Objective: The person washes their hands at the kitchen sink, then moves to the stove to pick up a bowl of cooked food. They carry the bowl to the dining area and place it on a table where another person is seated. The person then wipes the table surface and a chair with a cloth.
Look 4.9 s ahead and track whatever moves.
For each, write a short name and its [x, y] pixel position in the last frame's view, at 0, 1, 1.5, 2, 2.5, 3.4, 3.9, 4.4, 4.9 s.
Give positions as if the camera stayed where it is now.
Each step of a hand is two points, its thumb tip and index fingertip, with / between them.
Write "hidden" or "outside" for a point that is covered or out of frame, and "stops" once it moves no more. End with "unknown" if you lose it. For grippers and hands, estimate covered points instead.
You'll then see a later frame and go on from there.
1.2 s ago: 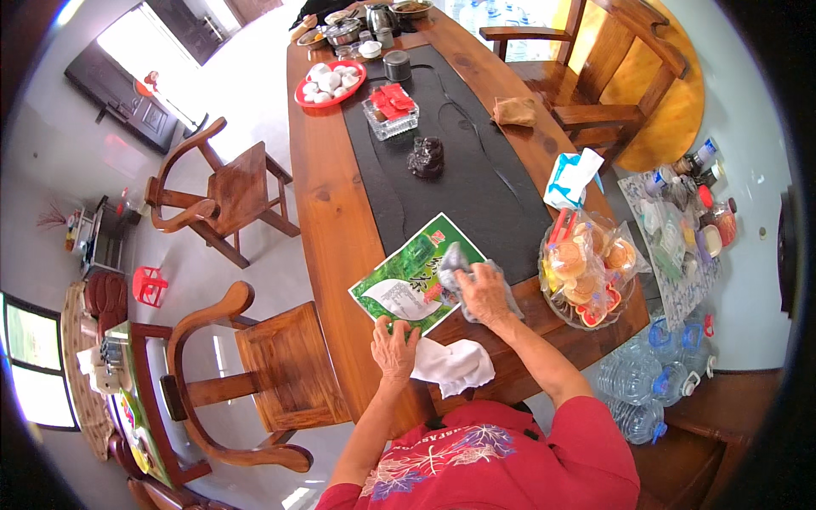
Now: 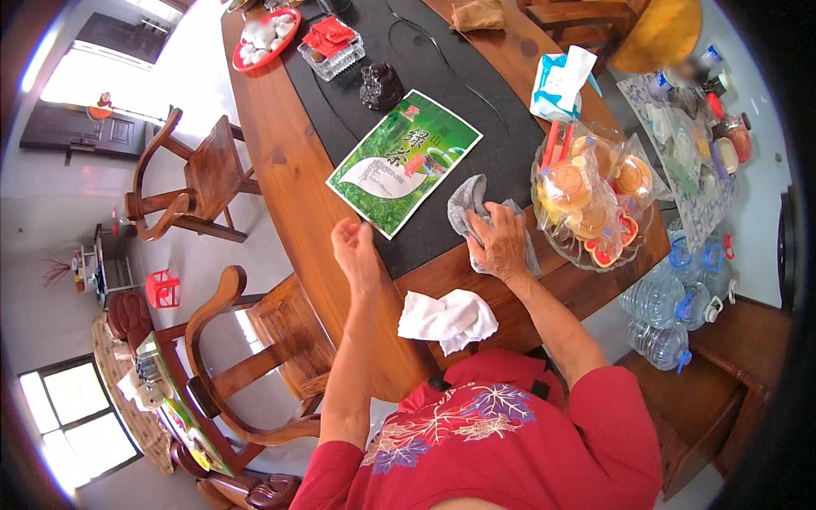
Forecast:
gray cleaning cloth: [482, 219] [447, 344] [588, 275] [636, 211] [646, 241] [534, 268] [586, 225] [610, 169] [599, 143]
white cloth: [447, 319] [397, 349] [434, 324] [519, 285] [550, 289] [421, 318] [426, 343] [549, 299] [562, 157]
glass plate of wrapped pastries: [593, 198] [593, 198] [593, 198] [593, 198] [595, 199] [456, 234] stops
left hand: [366, 224]/[351, 220] [388, 337]/[384, 327] [432, 313]/[424, 303] [514, 252]/[512, 243] [551, 240]/[545, 213] [414, 282]/[407, 252] [412, 307]/[413, 306] [548, 270]/[546, 260] [550, 111]/[508, 114]
right hand: [473, 238]/[471, 215] [442, 363]/[431, 353] [578, 287]/[585, 267] [629, 216]/[635, 200] [641, 206]/[622, 185] [518, 239]/[509, 217] [580, 239]/[586, 224] [601, 184]/[602, 164] [592, 160]/[591, 136]

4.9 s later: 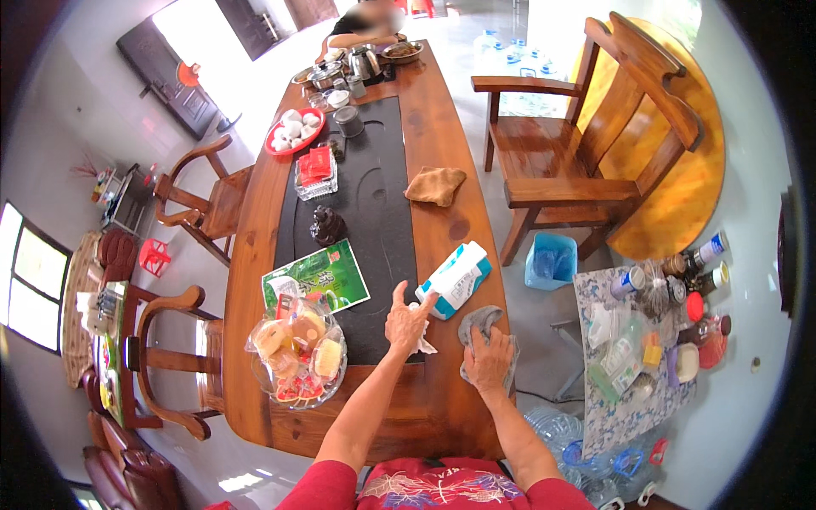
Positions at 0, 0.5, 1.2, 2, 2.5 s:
gray cleaning cloth: [483, 337] [481, 331] [462, 243] [497, 329] [384, 422]
white cloth: [422, 339] [411, 343] [397, 340] [370, 440] [331, 448]
blue and white tissue pack: [454, 280] [408, 278] [363, 253] stops
left hand: [434, 297]/[405, 286] [398, 309]/[392, 313] [378, 307]/[374, 312] [383, 416]/[373, 412] [340, 425]/[334, 423]
right hand: [470, 349]/[476, 329] [469, 346]/[472, 325] [452, 255]/[450, 236] [485, 343]/[493, 322] [370, 437]/[365, 424]

